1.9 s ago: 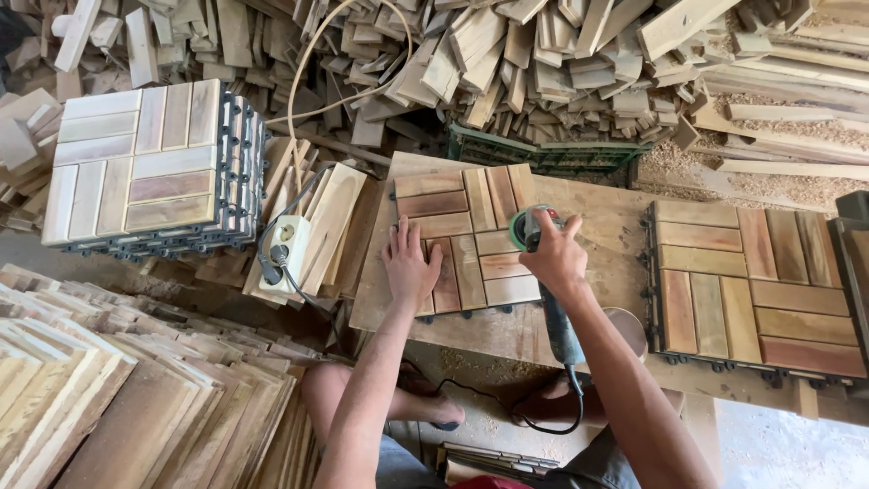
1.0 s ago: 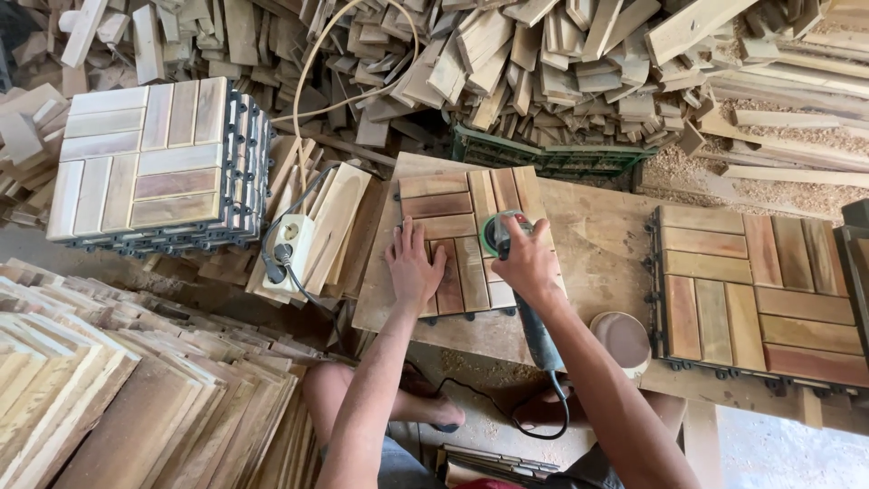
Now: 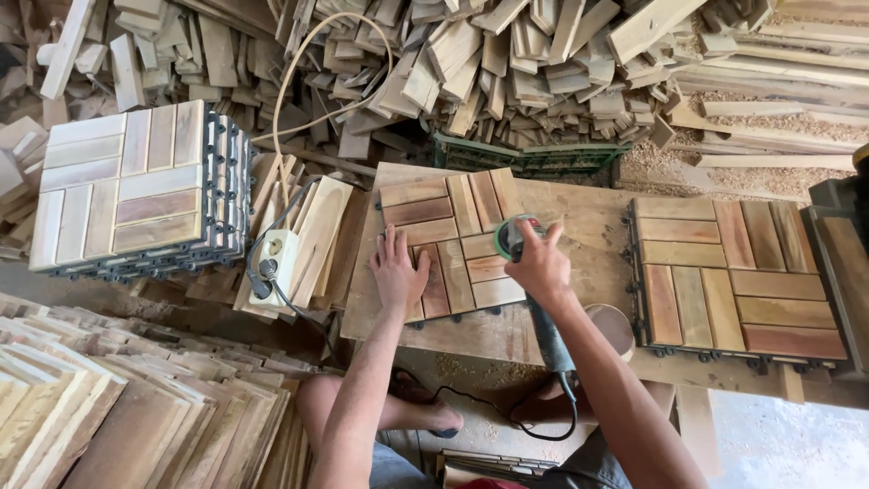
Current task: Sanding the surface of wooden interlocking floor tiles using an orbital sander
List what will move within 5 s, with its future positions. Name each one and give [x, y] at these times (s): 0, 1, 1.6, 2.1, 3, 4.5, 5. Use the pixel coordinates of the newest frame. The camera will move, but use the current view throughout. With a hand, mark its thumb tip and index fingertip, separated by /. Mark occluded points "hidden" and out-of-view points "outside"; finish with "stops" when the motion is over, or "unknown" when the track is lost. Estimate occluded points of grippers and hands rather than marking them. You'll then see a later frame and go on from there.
blue-grey corded sander with green pad: [538, 292] [547, 298] [534, 301] [543, 304] [558, 312] [520, 329] [545, 326]
right hand: [514, 268]/[517, 224] [524, 271]/[530, 229] [509, 277]/[512, 235] [519, 278]/[524, 236] [535, 286]/[546, 241] [496, 305]/[496, 260] [524, 300]/[528, 255]

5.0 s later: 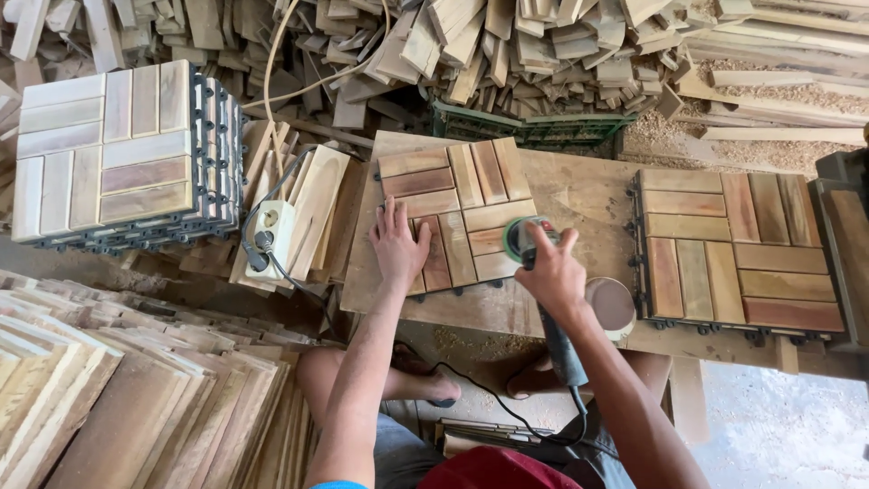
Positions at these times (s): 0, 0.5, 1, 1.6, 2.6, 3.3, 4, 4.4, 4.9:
blue-grey corded sander with green pad: [547, 300] [557, 303] [520, 307] [550, 302] [553, 300] [562, 303] [571, 303] [552, 301] [530, 304]
right hand: [527, 274]/[532, 228] [534, 275]/[543, 229] [495, 286]/[494, 237] [525, 276]/[531, 229] [529, 274]/[534, 227] [538, 276]/[546, 229] [548, 277]/[557, 230] [526, 275]/[532, 229] [502, 281]/[504, 233]

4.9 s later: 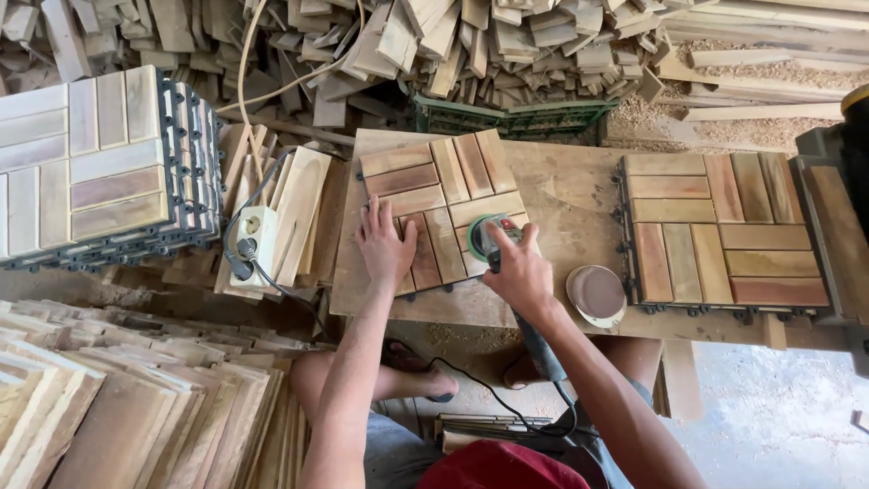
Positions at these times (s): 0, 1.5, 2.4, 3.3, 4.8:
blue-grey corded sander with green pad: [520, 297] [539, 294] [549, 293] [553, 295] [557, 295]
right hand: [491, 276]/[490, 228] [514, 269]/[516, 222] [524, 268]/[529, 221] [528, 268]/[534, 221] [532, 267]/[537, 221]

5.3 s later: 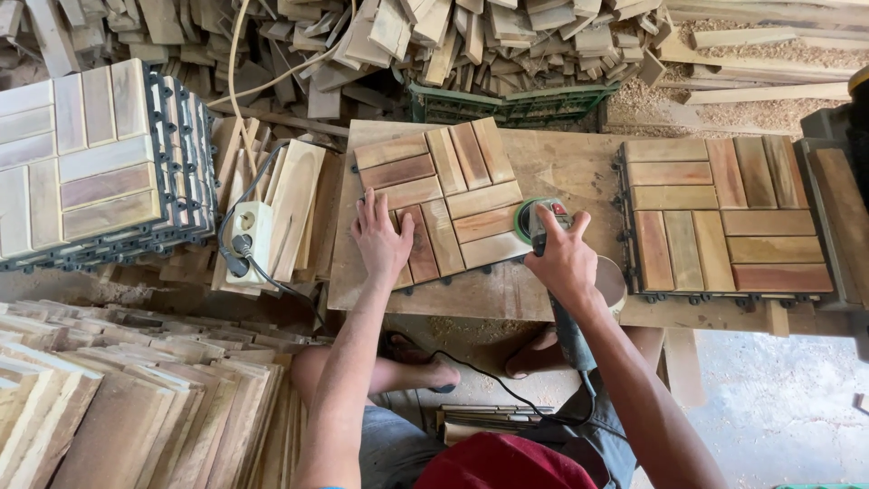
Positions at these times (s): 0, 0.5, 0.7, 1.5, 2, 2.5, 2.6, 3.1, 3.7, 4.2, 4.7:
blue-grey corded sander with green pad: [559, 284] [556, 284] [556, 284] [526, 291] [568, 287] [529, 303] [518, 307] [555, 304] [512, 315] [557, 301] [503, 299]
left hand: [409, 220]/[385, 197] [409, 220]/[385, 197] [409, 219]/[385, 197] [410, 220]/[385, 197] [410, 219]/[385, 197] [410, 219]/[386, 197] [410, 218]/[386, 197] [412, 222]/[392, 202] [416, 239]/[397, 216] [421, 259]/[402, 234] [422, 260]/[402, 234]
right hand: [535, 257]/[541, 209] [530, 258]/[536, 211] [531, 258]/[537, 211] [495, 269]/[493, 220] [542, 259]/[550, 212] [500, 282]/[496, 235] [488, 287]/[481, 238] [531, 276]/[535, 230] [479, 295]/[475, 246] [531, 272]/[542, 225] [473, 278]/[469, 230]

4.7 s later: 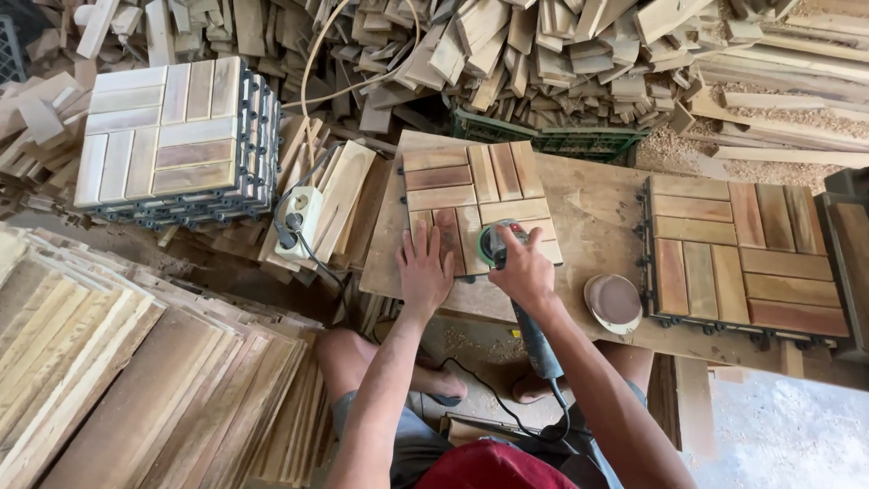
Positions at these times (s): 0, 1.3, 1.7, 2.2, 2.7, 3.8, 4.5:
blue-grey corded sander with green pad: [523, 299] [542, 279] [572, 273] [524, 276] [570, 270] [517, 250] [560, 246]
right hand: [496, 276]/[498, 231] [519, 255]/[520, 215] [554, 249]/[563, 206] [496, 255]/[495, 213] [550, 245]/[558, 205] [492, 230]/[490, 190] [536, 224]/[547, 182]

